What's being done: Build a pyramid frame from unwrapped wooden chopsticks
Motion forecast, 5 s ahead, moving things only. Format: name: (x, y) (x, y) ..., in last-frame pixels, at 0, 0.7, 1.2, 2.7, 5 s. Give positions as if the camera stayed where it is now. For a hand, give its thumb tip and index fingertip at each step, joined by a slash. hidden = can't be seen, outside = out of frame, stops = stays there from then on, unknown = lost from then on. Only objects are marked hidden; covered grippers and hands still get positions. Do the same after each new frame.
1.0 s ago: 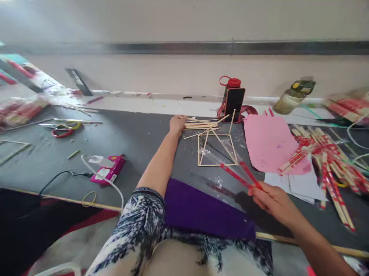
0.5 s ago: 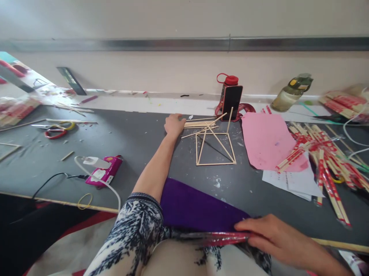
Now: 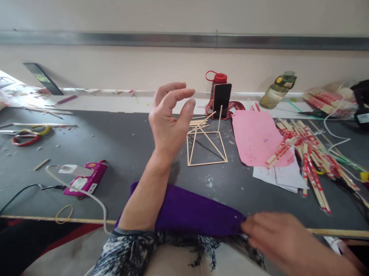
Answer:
wooden chopsticks in red wrappers: (278, 154) (285, 148) (233, 175) (218, 156) (186, 124)
left hand: (194, 105)/(197, 95) (244, 173)/(250, 173) (231, 156)/(237, 158) (208, 144)/(221, 139) (171, 114)/(169, 110)
right hand: (256, 229)/(244, 222) (286, 149)/(277, 145) (249, 193)/(239, 188) (231, 176)/(229, 186) (297, 193)/(296, 188)

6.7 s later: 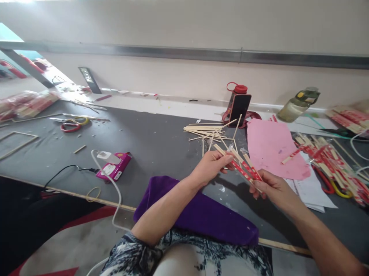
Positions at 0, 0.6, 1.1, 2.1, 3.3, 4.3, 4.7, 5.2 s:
chopstick pair in red wrapper: (236, 166) (239, 177) (231, 174) (179, 118) hidden hidden hidden hidden
chopstick pair in red wrapper: (246, 167) (260, 201) (260, 201) (260, 201) (260, 201) (245, 168) (237, 148) (229, 151)
chopstick pair in red wrapper: (252, 169) (272, 198) (272, 198) (272, 198) (272, 198) (251, 167) (245, 150) (238, 155)
left hand: (236, 157)/(238, 162) (236, 162)/(237, 168) (229, 161)/(245, 170) (153, 108)/(162, 109) unknown
right hand: (253, 181)/(251, 184) (264, 193)/(254, 188) (243, 192)/(238, 196) (264, 207)/(257, 212) (271, 221)/(263, 209) (253, 178)/(248, 176) (237, 161)/(238, 162) (234, 165)/(235, 171)

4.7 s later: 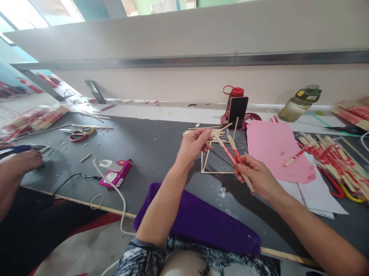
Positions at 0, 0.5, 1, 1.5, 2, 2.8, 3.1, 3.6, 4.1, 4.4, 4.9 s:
chopstick pair in red wrapper: (229, 155) (223, 157) (229, 157) (222, 159) (220, 160) (202, 154) (210, 159) (175, 148) hidden hidden hidden
chopstick pair in red wrapper: (238, 157) (232, 162) (237, 159) (233, 161) (232, 162) (235, 166) (230, 169) (198, 153) (208, 156) (219, 152) (213, 158)
bunch of bare wooden chopsticks: hidden hidden hidden hidden hidden hidden hidden hidden (198, 154) (219, 162) (203, 158)
bunch of empty red and clear wrappers: hidden hidden hidden hidden hidden (227, 165) (222, 172) (254, 161) (241, 193) (240, 190) (237, 189)
left hand: (211, 130)/(212, 131) (212, 140)/(217, 139) (233, 157)/(236, 162) (205, 139)/(210, 142) (198, 136)/(202, 138) (217, 149)/(219, 149) (227, 153)/(229, 156) (183, 134)/(186, 135) (205, 141)/(209, 140) (232, 157)/(238, 160) (209, 144)/(217, 147)
right hand: (235, 165)/(236, 166) (232, 170)/(234, 176) (236, 167)/(238, 174) (234, 170)/(238, 179) (234, 171)/(238, 179) (237, 175)/(238, 180) (231, 178)/(232, 185) (254, 168)/(249, 167) (226, 173)/(224, 181) (231, 167)/(230, 174) (227, 172)/(227, 182)

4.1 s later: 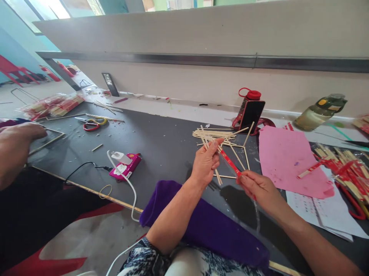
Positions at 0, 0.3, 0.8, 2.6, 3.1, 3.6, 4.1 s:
chopstick pair in red wrapper: (228, 160) (237, 157) (230, 162) hidden hidden hidden hidden
bunch of bare wooden chopsticks: (211, 156) (232, 166) (217, 160) (205, 157) (206, 160) (208, 160) (210, 160)
bunch of empty red and clear wrappers: (254, 201) (253, 198) (250, 196) (312, 231) hidden hidden hidden
chopstick pair in red wrapper: (311, 169) (311, 169) (311, 169) (311, 169) (311, 169) (314, 172) (344, 148)
left hand: (220, 143)/(223, 143) (248, 163)/(253, 166) (225, 147)/(231, 150) (200, 136)/(205, 143) (216, 144)/(215, 147) (218, 145)/(217, 148) (221, 147)/(220, 150)
right hand: (239, 178)/(235, 186) (245, 172)/(242, 180) (239, 177)/(238, 187) (295, 195)/(288, 191) (318, 172)/(309, 164) (304, 171)/(316, 179) (336, 162)/(333, 162)

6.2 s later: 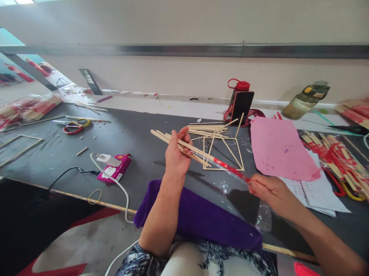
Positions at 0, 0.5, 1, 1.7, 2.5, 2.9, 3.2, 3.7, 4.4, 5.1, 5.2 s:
bunch of bare wooden chopsticks: (180, 147) (184, 153) (192, 157) (194, 157) (197, 158) (199, 156) (207, 160) (208, 162) (204, 156) (189, 153) (195, 155)
bunch of empty red and clear wrappers: hidden (278, 178) (322, 170) (333, 153) (340, 137) (345, 127) (254, 177) (244, 181) (240, 176) (251, 198) (250, 196)
chopstick pair in red wrapper: hidden hidden hidden hidden hidden (336, 118) (240, 164) (233, 168) (235, 171) (219, 164) (221, 163)
left hand: (176, 129)/(188, 130) (173, 131)/(183, 138) (187, 133)/(195, 141) (191, 134)/(199, 143) (196, 134)/(203, 144) (204, 138)/(210, 147) (226, 156)/(228, 150) (222, 149)/(224, 153) (222, 150)/(225, 152) (197, 137)/(203, 140) (200, 138)/(206, 140)
right hand: (250, 184)/(254, 196) (285, 174)/(277, 171) (327, 153)/(322, 147) (331, 145)/(333, 146) unknown

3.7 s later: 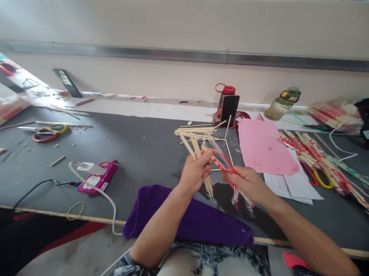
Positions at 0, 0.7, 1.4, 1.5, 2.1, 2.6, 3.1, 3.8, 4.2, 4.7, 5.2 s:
bunch of bare wooden chopsticks: (199, 164) (195, 158) (180, 156) (186, 158) (188, 156) (195, 160) (198, 162) (208, 167) (196, 161) (179, 154) (183, 153)
bunch of empty red and clear wrappers: (234, 180) (230, 176) (241, 196) (240, 194) (275, 173) (292, 150) (258, 182) (233, 182) (232, 183) (237, 195) (242, 196)
chopstick pair in red wrapper: (223, 169) (225, 171) (209, 165) (212, 164) (190, 152) hidden hidden hidden hidden hidden hidden
chopstick pair in red wrapper: hidden hidden hidden hidden hidden (292, 144) (236, 165) (222, 163) (220, 169) (209, 165) (197, 153)
left hand: (212, 151)/(214, 154) (212, 151)/(215, 154) (187, 140)/(193, 143) (191, 141)/(197, 143) (191, 139)/(194, 147) (202, 145)/(204, 153) (213, 153)/(214, 147) (226, 162)/(227, 167) (212, 152)/(214, 155) (188, 141)/(191, 144) (189, 140)/(192, 149)
right hand: (225, 176)/(224, 184) (220, 170)/(220, 177) (231, 187)/(239, 201) (231, 186)/(239, 200) (275, 153)/(271, 160) (288, 143)/(291, 146) (248, 176)/(251, 179) (222, 171)/(219, 172) (218, 173)/(219, 176) (225, 185)/(231, 197) (228, 181)/(237, 194)

